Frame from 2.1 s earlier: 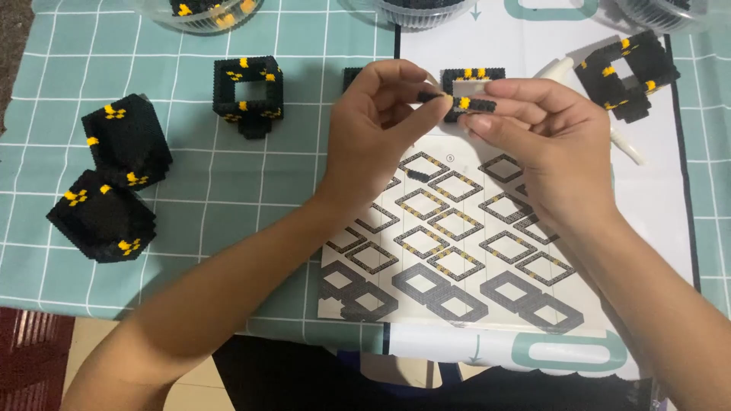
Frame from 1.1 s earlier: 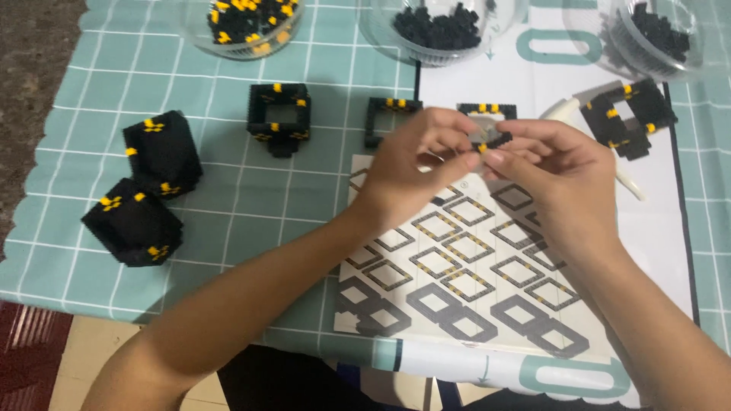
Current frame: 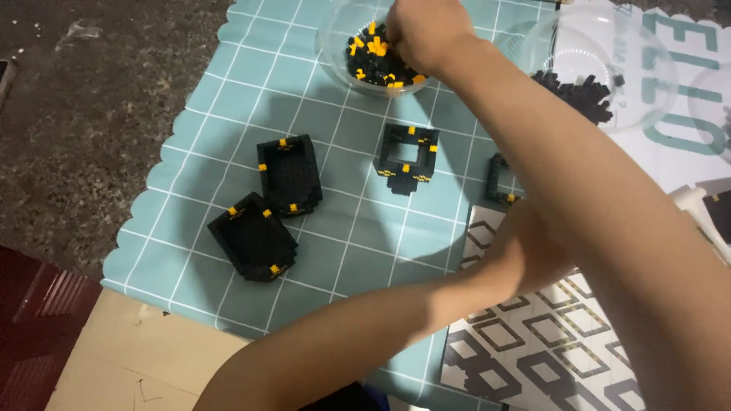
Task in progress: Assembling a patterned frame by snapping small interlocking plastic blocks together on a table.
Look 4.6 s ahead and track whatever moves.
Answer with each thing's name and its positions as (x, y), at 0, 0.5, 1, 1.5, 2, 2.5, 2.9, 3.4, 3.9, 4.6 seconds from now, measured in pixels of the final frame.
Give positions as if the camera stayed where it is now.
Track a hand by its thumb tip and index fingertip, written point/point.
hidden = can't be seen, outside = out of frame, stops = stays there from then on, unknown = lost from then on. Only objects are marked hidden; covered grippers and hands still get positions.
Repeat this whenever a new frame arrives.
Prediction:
black and yellow block strip: hidden hidden (627, 189) (619, 236) (645, 262) (640, 264) (637, 265) (630, 261) (634, 259) (624, 256)
tiny black block: hidden hidden hidden (654, 214) (654, 229) (651, 233) stops
left hand: (573, 230)/(567, 240) (610, 221)/(603, 224) (618, 211)/(625, 172) (645, 212)/(656, 200) (664, 245)/(678, 220) (654, 243)/(660, 224) (655, 240)/(659, 225) (650, 239)/(656, 224) (651, 240)/(655, 223) (645, 237)/(645, 221)

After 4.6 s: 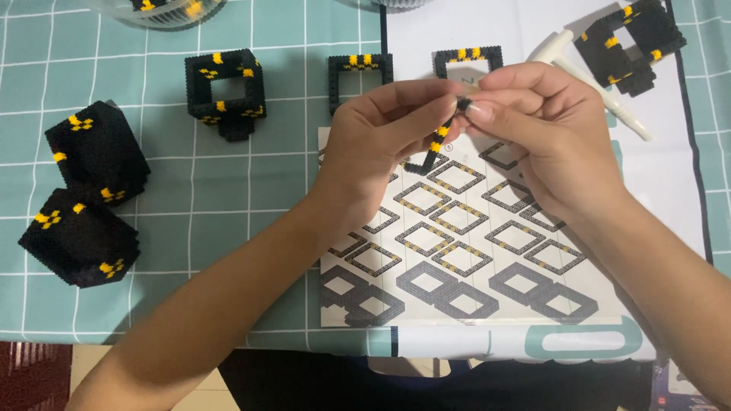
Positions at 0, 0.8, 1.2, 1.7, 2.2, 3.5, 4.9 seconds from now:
black and yellow block strip: (440, 138) (440, 138) (439, 138) (439, 141) (437, 146) (503, 47) (490, 52)
left hand: (446, 108)/(454, 88) (446, 108)/(454, 87) (443, 109)/(449, 89) (443, 112)/(450, 92) (450, 113)/(456, 93) (438, 136)/(442, 102) (452, 113)/(460, 87)
right hand: (478, 110)/(483, 89) (477, 110)/(479, 86) (478, 110)/(479, 83) (475, 113)/(476, 83) (473, 114)/(472, 80) (493, 94)/(492, 79) (493, 105)/(492, 73)

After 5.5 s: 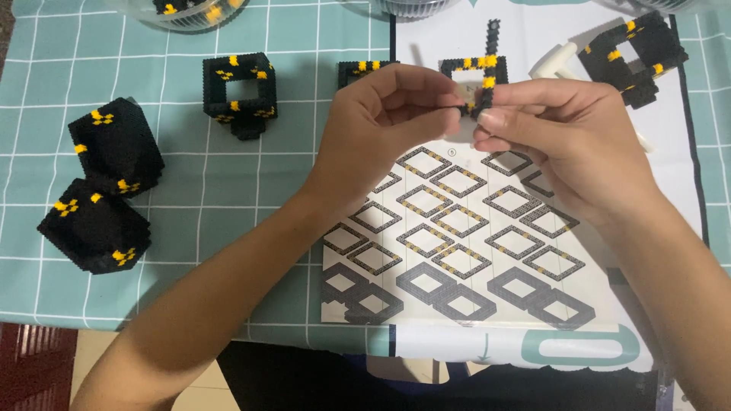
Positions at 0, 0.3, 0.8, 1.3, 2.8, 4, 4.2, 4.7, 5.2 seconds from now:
black and yellow block strip: (490, 66) (491, 69) (492, 71) (486, 75) (447, 98) (446, 103) (447, 104) (444, 104) (420, 82)
short black block strip: (465, 111) (472, 116) (472, 116) (470, 120) (467, 128) (469, 129) (469, 130) (467, 128) (456, 95)
left hand: (454, 120)/(452, 90) (460, 126)/(452, 88) (459, 128)/(453, 96) (458, 128)/(453, 98) (471, 154)/(454, 93) (475, 143)/(461, 134) (474, 144)/(461, 136) (472, 143)/(459, 132) (459, 117)/(462, 106)
right hand: (490, 119)/(487, 100) (490, 121)/(490, 98) (493, 121)/(488, 99) (487, 128)/(489, 103) (475, 129)/(472, 78) outside outside outside outside

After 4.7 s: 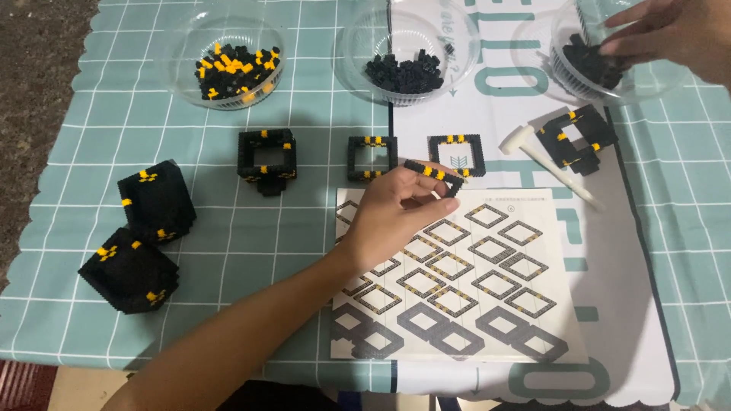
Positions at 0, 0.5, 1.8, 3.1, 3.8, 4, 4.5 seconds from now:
black and yellow block strip: (433, 174) (414, 157) (411, 161) (402, 163) stops
short black block strip: (451, 192) (442, 167) (440, 170) (432, 165) stops
left hand: (455, 204)/(445, 194) (445, 185)/(447, 175) (445, 186)/(441, 173) (436, 181)/(427, 181) (439, 178)/(436, 159) (440, 180)/(438, 160) (439, 180)/(432, 163)
right hand: (604, 50)/(605, 25) (543, 78)/(553, 55) (454, 172)/(444, 175) (448, 200)/(447, 175) stops

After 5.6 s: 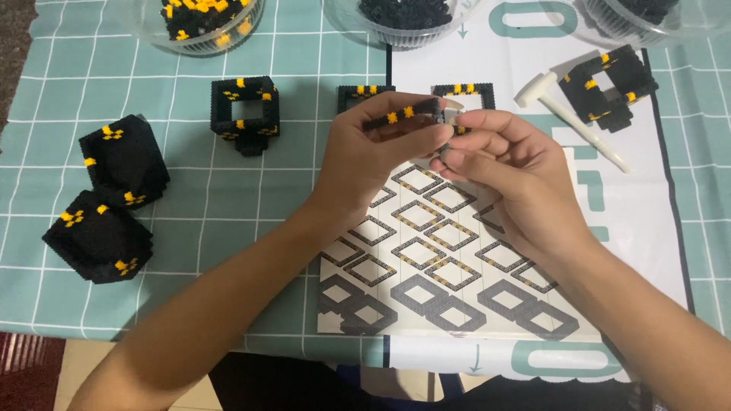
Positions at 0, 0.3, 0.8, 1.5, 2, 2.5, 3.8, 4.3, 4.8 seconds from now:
black and yellow block strip: (401, 114) (402, 113) (404, 111) (405, 111) (416, 93) (426, 96) (475, 62) (491, 55) (498, 81)
short black block strip: (440, 116) (441, 117) (442, 113) (443, 119) (451, 111) (455, 115) (498, 90) (503, 85) (519, 95)
small black block segment: (443, 151) (444, 153) (443, 152) (445, 154) hidden hidden (485, 123) (500, 126) (517, 130)
left hand: (445, 135)/(439, 109) (444, 136)/(438, 107) (445, 136)/(437, 96) (448, 143)/(431, 91) (448, 142)/(432, 89) (441, 140)/(417, 95) outside outside (460, 111)/(467, 79)
right hand: (453, 160)/(455, 124) (453, 157)/(455, 125) (455, 156)/(459, 120) (454, 160)/(460, 119) (450, 153)/(462, 116) (456, 146)/(456, 123) (500, 115)/(500, 90) (504, 110)/(498, 91) (494, 106)/(478, 106)

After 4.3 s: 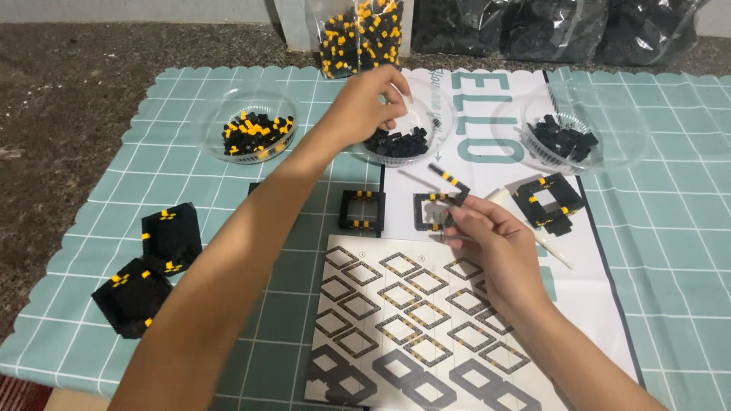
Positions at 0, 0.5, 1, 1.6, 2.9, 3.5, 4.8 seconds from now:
black and yellow block strip: (449, 179) (450, 199) (450, 199) (469, 199) (464, 178) (430, 182) (427, 186)
short black block strip: (459, 200) (465, 208) (472, 213) (490, 208) (476, 199) (445, 200) (444, 206)
small black block segment: (456, 229) (465, 233) (477, 237) (496, 230) (460, 221) (436, 221) (435, 223)
small black block: hidden (422, 211) (417, 228) (409, 214) hidden (409, 220) (424, 233)
left hand: (401, 111)/(406, 93) (420, 218)/(424, 198) (424, 238)/(428, 208) (417, 233)/(423, 217) unknown
right hand: (459, 217)/(458, 203) (447, 215)/(439, 214) (428, 235)/(446, 226) (435, 240)/(460, 236) (430, 229)/(451, 221) (427, 232)/(445, 223) (428, 236)/(443, 225)

